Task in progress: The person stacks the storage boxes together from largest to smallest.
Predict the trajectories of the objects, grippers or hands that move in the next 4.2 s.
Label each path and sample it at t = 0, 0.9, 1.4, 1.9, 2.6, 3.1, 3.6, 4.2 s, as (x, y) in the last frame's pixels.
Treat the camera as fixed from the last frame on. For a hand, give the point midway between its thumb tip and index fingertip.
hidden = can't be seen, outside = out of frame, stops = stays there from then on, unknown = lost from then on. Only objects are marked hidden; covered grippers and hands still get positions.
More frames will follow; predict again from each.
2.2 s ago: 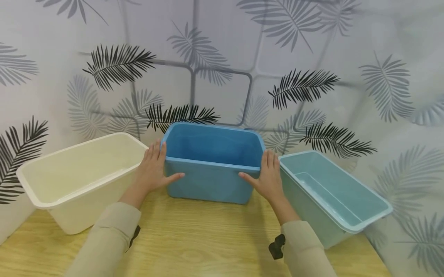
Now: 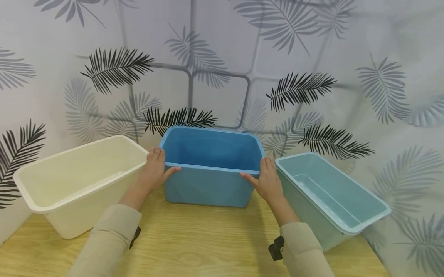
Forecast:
dark blue plastic storage box: (211, 167) (211, 170) (211, 171) (212, 173) (211, 175) (211, 177) (211, 179) (212, 181)
left hand: (177, 156) (178, 160) (177, 162) (177, 164) (176, 167) (175, 169) (176, 170) (175, 173)
right hand: (251, 163) (252, 167) (252, 168) (253, 171) (254, 173) (254, 174) (255, 177) (255, 179)

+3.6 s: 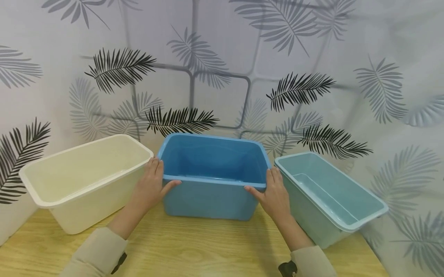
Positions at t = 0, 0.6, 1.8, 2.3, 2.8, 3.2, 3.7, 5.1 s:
dark blue plastic storage box: (212, 177) (213, 179) (213, 183) (213, 185) (213, 187) (212, 189) (212, 191) (209, 196)
left hand: (177, 168) (177, 171) (173, 176) (173, 179) (172, 181) (172, 183) (170, 186) (166, 193)
right hand: (255, 175) (255, 177) (258, 183) (258, 185) (260, 187) (259, 189) (260, 191) (259, 197)

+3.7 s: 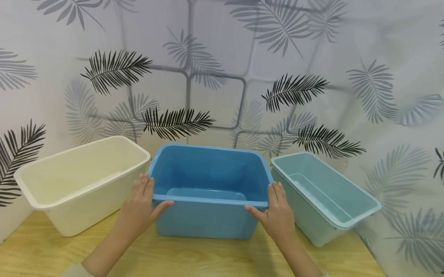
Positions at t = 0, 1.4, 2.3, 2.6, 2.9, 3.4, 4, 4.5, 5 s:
left hand: (167, 186) (162, 193) (163, 190) (172, 193) (191, 197) (228, 207) (261, 218) (289, 232) (293, 226)
right hand: (256, 191) (255, 196) (255, 193) (257, 193) (266, 195) (280, 201) (296, 206) (305, 210) (307, 211)

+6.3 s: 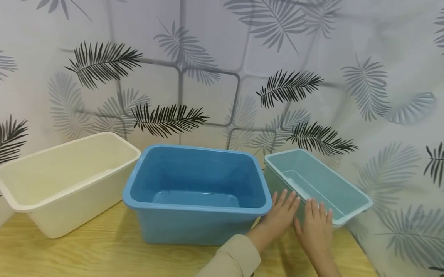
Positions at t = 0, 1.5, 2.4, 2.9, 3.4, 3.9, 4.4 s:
right hand: (296, 203) (299, 207) (308, 210) (312, 211) (317, 213) (321, 213) (323, 214)

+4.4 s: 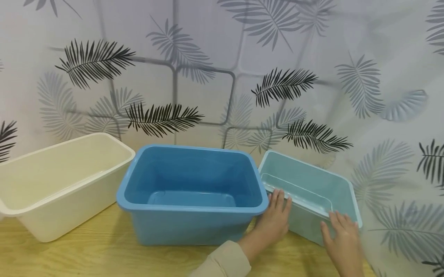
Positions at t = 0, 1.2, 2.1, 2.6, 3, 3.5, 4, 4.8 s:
light teal plastic storage box: (309, 198) (309, 200) (313, 207) (322, 204) (327, 198) (335, 188) (341, 176) (342, 157)
left hand: (285, 206) (281, 196) (280, 207) (290, 204) (292, 198) (296, 185) (302, 177) (302, 156)
right hand: (319, 212) (320, 213) (331, 223) (343, 219) (350, 214) (361, 203) (369, 191) (374, 171)

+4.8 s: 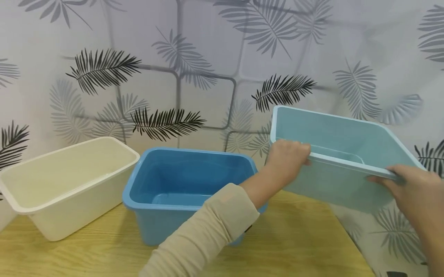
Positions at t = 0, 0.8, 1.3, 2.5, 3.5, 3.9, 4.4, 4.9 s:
light teal plastic storage box: (338, 158) (311, 151) (292, 149) (254, 149) (223, 153) (212, 158) (208, 162) (206, 166)
left hand: (300, 158) (274, 153) (258, 153) (223, 156) (192, 162) (183, 166) (179, 171) (178, 177)
right hand: (369, 172) (340, 167) (325, 167) (289, 161) (259, 163) (250, 167) (246, 174) (243, 180)

